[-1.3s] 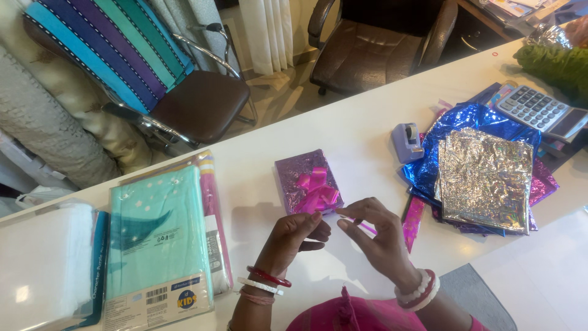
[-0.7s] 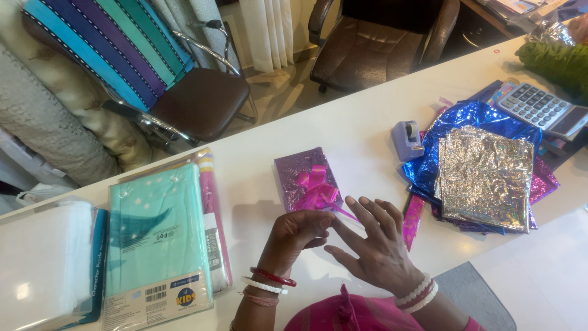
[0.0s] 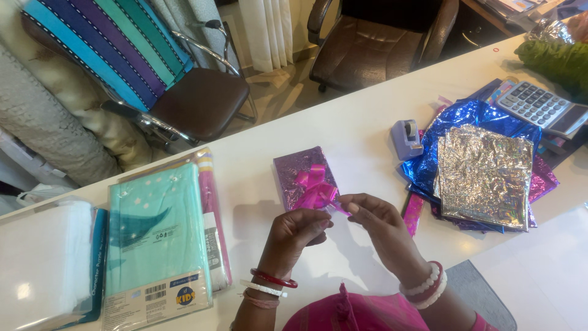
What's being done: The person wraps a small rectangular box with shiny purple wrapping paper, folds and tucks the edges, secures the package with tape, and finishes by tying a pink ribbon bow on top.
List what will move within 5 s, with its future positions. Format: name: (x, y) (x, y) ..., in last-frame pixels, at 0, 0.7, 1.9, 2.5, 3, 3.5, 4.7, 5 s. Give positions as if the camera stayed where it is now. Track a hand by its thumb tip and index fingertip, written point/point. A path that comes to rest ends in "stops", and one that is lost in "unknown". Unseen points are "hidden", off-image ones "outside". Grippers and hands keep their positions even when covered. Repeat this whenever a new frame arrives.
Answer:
small piece of clear tape: (334, 211) (335, 214) (340, 240) (345, 234) (344, 230) (361, 217) (335, 198) hidden
left hand: (322, 223)/(327, 217) (325, 226)/(329, 223) (330, 237)/(335, 234) (331, 236)/(339, 233) (338, 231)/(340, 226) (331, 230)/(335, 228) (312, 212)/(298, 188) (305, 183)/(306, 178)
right hand: (348, 211)/(339, 204) (347, 222)/(342, 213) (356, 227)/(360, 225) (368, 224)/(372, 222) (345, 248)/(349, 239) (354, 232)/(362, 218) (339, 200)/(339, 202) (308, 191)/(310, 190)

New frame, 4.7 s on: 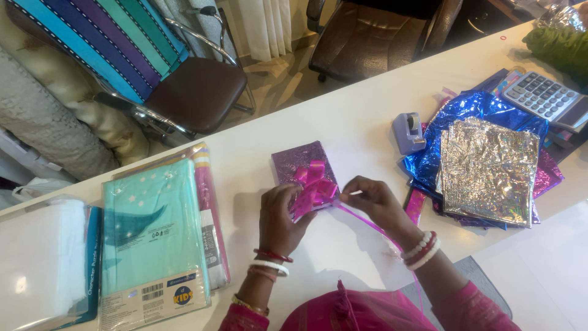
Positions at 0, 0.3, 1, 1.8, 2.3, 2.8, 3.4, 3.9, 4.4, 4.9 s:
pink ribbon bow: (314, 185) (310, 180) (310, 170) (315, 171) (319, 176) (320, 172) (317, 159) (295, 159) (284, 162) (285, 158)
left hand: (314, 213)/(299, 189) (307, 182)/(307, 177) (311, 165)/(308, 161) (319, 186)/(316, 183) (318, 195)/(317, 182) (324, 193)/(316, 170) (309, 172)/(310, 165) (294, 172)/(295, 166) (253, 182)/(259, 180) (293, 170)/(291, 160)
right hand: (342, 201)/(341, 203) (310, 190)/(311, 189) (318, 172)/(320, 170) (321, 175)/(323, 173) (328, 172)/(335, 174) (338, 168)/(331, 171) (337, 164)/(328, 150) (303, 164)/(299, 159) (295, 161)/(299, 159) (291, 159)/(293, 157)

